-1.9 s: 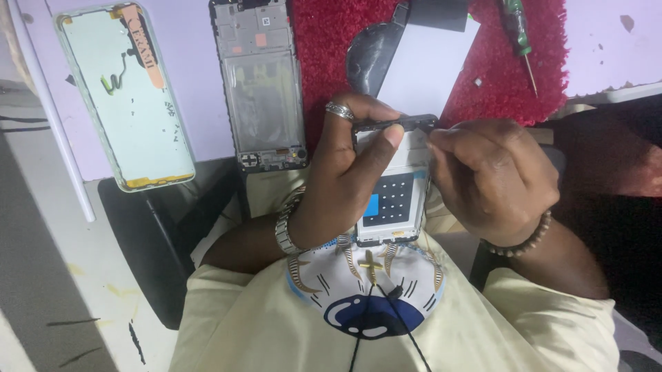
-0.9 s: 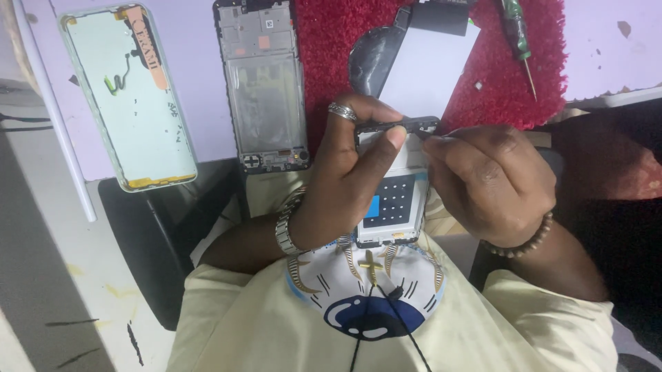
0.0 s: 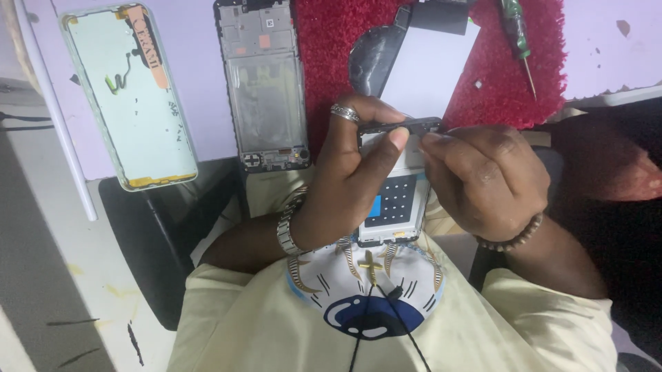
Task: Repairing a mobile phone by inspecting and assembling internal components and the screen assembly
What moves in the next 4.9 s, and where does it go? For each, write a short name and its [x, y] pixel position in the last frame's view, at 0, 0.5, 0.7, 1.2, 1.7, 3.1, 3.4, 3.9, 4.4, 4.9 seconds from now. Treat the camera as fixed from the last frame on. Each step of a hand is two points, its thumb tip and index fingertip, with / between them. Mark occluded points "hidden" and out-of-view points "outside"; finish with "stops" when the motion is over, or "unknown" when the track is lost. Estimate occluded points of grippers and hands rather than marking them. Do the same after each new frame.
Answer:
white phone screen frame with blue dotted sticker: [395, 183] [396, 183] [395, 183] [396, 183] [399, 181] [402, 183] [404, 185] [428, 227] [416, 193] [412, 190]
small metal scalpel blade: [425, 132] [428, 131] [426, 132] [426, 133] [424, 141] [428, 136] [444, 116] [473, 78] [506, 35] [506, 35]
tiny dark phone component: hidden hidden hidden hidden hidden hidden hidden hidden [489, 74] [497, 89]
left hand: [396, 135]/[392, 118] [394, 135]/[389, 120] [393, 135]/[389, 118] [395, 135]/[390, 120] [392, 137]/[384, 120] [397, 140]/[390, 121] [404, 139]/[394, 121] [439, 221]/[451, 165] [421, 184]/[445, 127] [416, 180]/[436, 124]
right hand: [425, 145]/[434, 141] [434, 144]/[438, 143] [432, 146]/[435, 145] [431, 148]/[437, 146] [426, 164]/[429, 154] [429, 158]/[438, 172] [611, 83]/[585, 100] [546, 20]/[547, 21] [488, 79]/[495, 62] [501, 89]/[515, 82]

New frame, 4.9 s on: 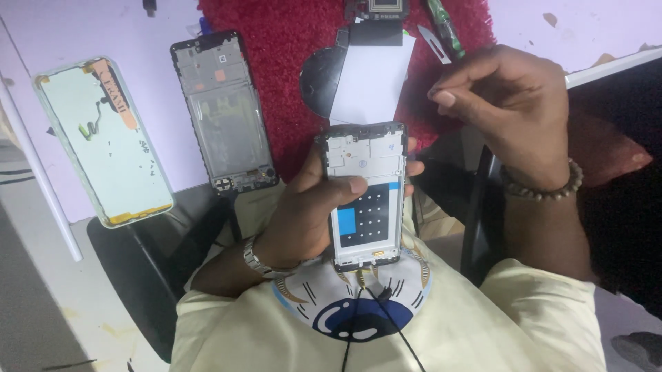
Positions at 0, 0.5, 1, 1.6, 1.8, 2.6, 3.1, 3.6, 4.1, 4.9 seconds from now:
white phone screen frame with blue dotted sticker: [365, 196] [372, 193] [369, 191] [375, 195] [374, 196] [373, 194] [374, 194] [375, 195] [376, 195] [381, 200]
tiny dark phone component: [431, 95] [433, 100] [412, 123] [400, 138] [394, 136] [395, 137] [394, 137] [392, 138] [396, 139] [411, 143]
left hand: [364, 187]/[380, 133] [371, 181]/[385, 127] [369, 175]/[379, 128] [374, 183]/[373, 144] [374, 186]/[376, 130] [372, 181]/[370, 148] [372, 182]/[371, 153] [373, 181]/[371, 153] [374, 184]/[375, 150] [380, 192]/[381, 141]
right hand: [435, 95]/[446, 87] [429, 109]/[455, 86] [417, 120]/[417, 113] [393, 146]/[413, 137] [393, 138]/[403, 140] [396, 139]/[410, 135] [392, 146]/[411, 135] [391, 143]/[409, 134] [395, 143]/[410, 135] [403, 146]/[428, 136]

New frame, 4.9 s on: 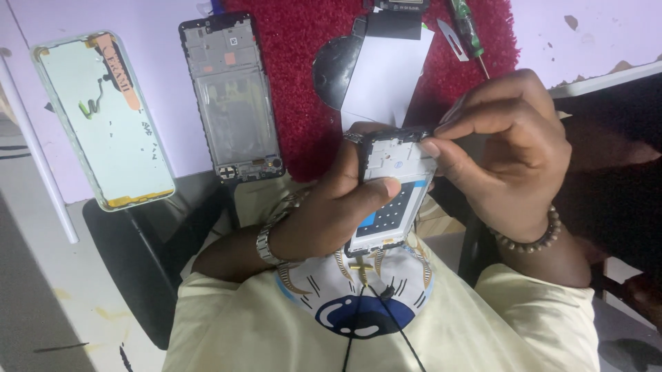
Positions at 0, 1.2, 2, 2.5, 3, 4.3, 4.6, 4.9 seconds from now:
white phone screen frame with blue dotted sticker: [390, 193] [399, 195] [398, 195] [398, 190] [405, 190] [409, 192] [407, 186] [393, 149]
left hand: [391, 185]/[393, 132] [395, 189]/[398, 136] [391, 184]/[391, 137] [396, 175]/[396, 118] [402, 175]/[401, 125] [406, 176]/[407, 124] [406, 167]/[403, 115] [393, 131]/[397, 59]
right hand: [419, 138]/[446, 129] [431, 137]/[459, 135] [430, 137]/[447, 120] [427, 126]/[435, 112] [426, 119]/[438, 100] [453, 114]/[454, 93] [432, 115]/[455, 80] [526, 92]/[501, 63]

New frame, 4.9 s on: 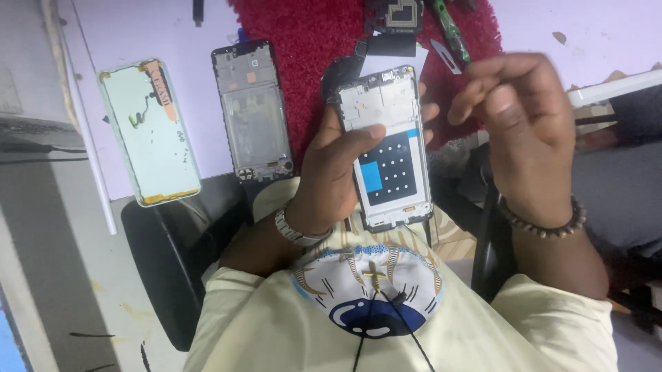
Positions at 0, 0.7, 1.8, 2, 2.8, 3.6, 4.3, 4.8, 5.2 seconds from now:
white phone screen frame with blue dotted sticker: [386, 148] [525, 86] [431, 138] [430, 117] [414, 106] [401, 114] stops
dark gray phone frame: [252, 110] [252, 110] [252, 110] [252, 110] [252, 110] [245, 101] [275, 120] [333, 9] outside
small metal scalpel blade: [446, 57] [446, 57] [446, 57] [446, 57] [446, 57] [446, 57] [446, 57] [434, 75] [424, 92]
white paper envelope: [393, 64] [390, 85] [363, 38] [366, 35] [270, 43] stops
black phone circuit board: [393, 27] [393, 27] [387, 7] [388, 3] hidden outside stops
small square black and silver speaker module: [245, 174] [245, 174] [245, 174] [245, 174] [245, 174] [233, 170] [285, 212] [336, 112] [365, 110]
left hand: [385, 131]/[391, 74] [370, 138]/[351, 79] [376, 127]/[384, 102] [374, 128]/[379, 100] [410, 172]/[402, 147] [128, 282]/[146, 255] [209, 141]/[349, 94] outside [269, 4]/outside
right hand: [496, 95]/[478, 73] [556, 117]/[588, 53] [460, 157]/[469, 137] [463, 173]/[468, 129] [450, 177]/[480, 124] [255, 182]/[245, 168] [325, 203]/[327, 213] [432, 38]/[450, 10] [475, 117]/[460, 126]

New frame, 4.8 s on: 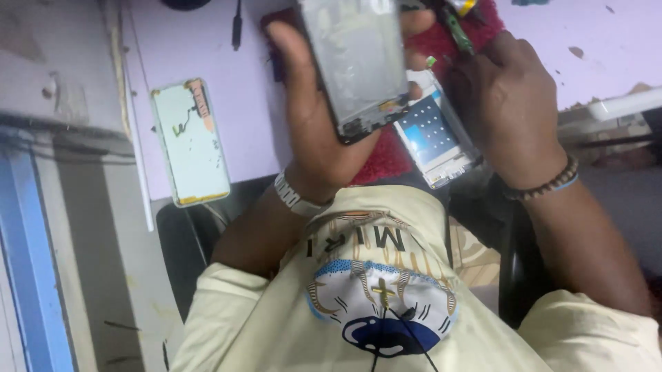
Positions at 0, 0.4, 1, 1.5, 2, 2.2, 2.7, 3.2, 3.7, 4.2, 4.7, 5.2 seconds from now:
dark gray phone frame: [352, 41] [368, 26] [369, 37] [379, 47] [378, 47] [374, 46] [363, 50] [341, 51] [324, 68] [271, 97] [273, 104] [271, 104]
small metal scalpel blade: [437, 94] [428, 110] [413, 139] [406, 143] [407, 141] [407, 140] [394, 148] [441, 132] [488, 115] [535, 99] [525, 150] hidden
small square black and silver speaker module: [353, 129] [375, 125] [372, 131] [375, 136] [376, 136] [373, 135] [367, 138] [353, 139] [356, 156] [507, 118] [441, 146] [402, 145]
left hand: [274, 34]/outside [296, 40]/outside [294, 39]/[426, 4] [295, 47]/[451, 27] [296, 49]/[444, 32] [293, 46]/[437, 29] [293, 48]/[421, 23] [281, 59]/[379, 18] [274, 82]/[383, 53] [238, 96]/[240, 71] [266, 93]/[237, 75] [372, 174]/[357, 159]
right hand: [442, 64]/[458, 39] [482, 133]/[468, 141] [434, 143]/[444, 140] [426, 147]/[442, 145] [427, 141]/[441, 139] [425, 140]/[439, 138] [412, 155]/[420, 133] [448, 146]/[423, 146] [369, 159]/[371, 155] [515, 122]/[518, 123] [448, 153]/[452, 147] [405, 147]/[408, 136]

